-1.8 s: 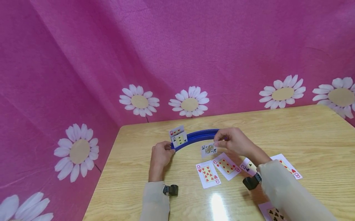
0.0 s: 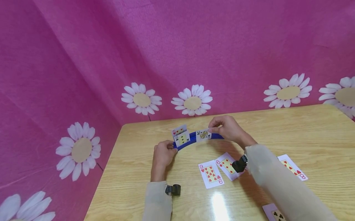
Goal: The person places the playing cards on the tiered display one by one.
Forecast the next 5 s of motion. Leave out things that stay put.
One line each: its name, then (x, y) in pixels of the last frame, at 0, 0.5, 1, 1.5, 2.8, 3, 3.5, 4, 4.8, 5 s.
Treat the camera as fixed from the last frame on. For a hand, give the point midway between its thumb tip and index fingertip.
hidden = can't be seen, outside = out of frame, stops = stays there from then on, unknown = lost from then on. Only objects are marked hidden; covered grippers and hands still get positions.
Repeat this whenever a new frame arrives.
queen of clubs playing card: (204, 135) (202, 131) (199, 125) stops
right hand: (210, 129) (207, 126) (205, 120) (203, 119) (203, 120) (204, 119) (207, 122) (210, 127) (212, 137) (212, 141)

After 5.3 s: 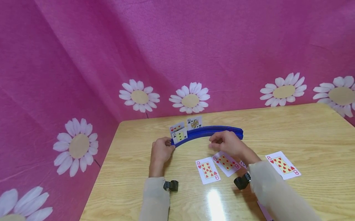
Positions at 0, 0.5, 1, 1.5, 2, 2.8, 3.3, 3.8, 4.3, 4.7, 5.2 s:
nine of hearts playing card: (207, 170) (207, 170) (207, 170) (208, 171) (207, 170) (208, 169) (208, 165) (207, 160) (207, 153) (206, 150) (205, 147)
right hand: (210, 142) (209, 149) (209, 156) (210, 159) (209, 160) (209, 156) (211, 151) (212, 149) (214, 144) (213, 141) (212, 139)

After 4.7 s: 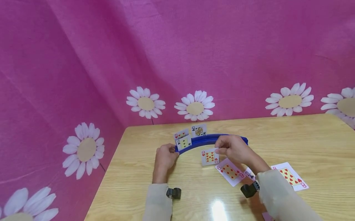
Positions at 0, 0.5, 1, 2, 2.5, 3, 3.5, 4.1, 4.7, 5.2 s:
nine of hearts playing card: (210, 157) (209, 154) (209, 153) (206, 140) (203, 137) stops
right hand: (217, 149) (217, 146) (216, 145) (213, 134) (210, 132) (207, 132) (207, 133) (207, 133) (211, 132) (214, 138)

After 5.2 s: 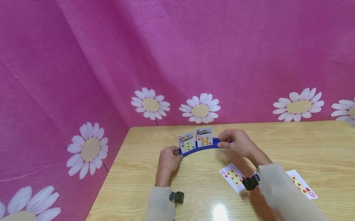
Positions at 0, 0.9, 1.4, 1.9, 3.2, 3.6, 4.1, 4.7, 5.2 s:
six of diamonds playing card: (234, 178) (234, 178) (234, 178) (234, 178) (235, 177) (234, 177) (235, 175) (234, 170) (230, 163)
right hand: (219, 141) (224, 150) (226, 155) (228, 162) (231, 166) (231, 164) (233, 162) (234, 157) (235, 152)

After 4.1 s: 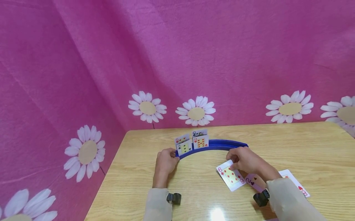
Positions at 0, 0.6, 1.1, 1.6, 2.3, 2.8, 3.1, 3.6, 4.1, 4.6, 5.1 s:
six of diamonds playing card: (231, 176) (229, 170) (226, 163) (225, 155) (225, 144) (223, 139) (221, 137) (219, 134) stops
right hand: (228, 163) (230, 158) (230, 153) (230, 147) (231, 138) (228, 134) (227, 132) (225, 129) stops

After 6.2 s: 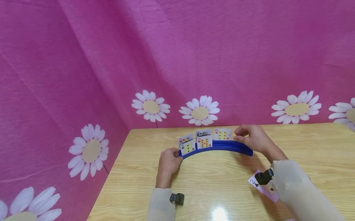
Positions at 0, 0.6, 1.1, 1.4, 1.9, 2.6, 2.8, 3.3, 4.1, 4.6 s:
right hand: (234, 135) (239, 145) (244, 152) (245, 153) (248, 158) (252, 164) (253, 166) (256, 171) stops

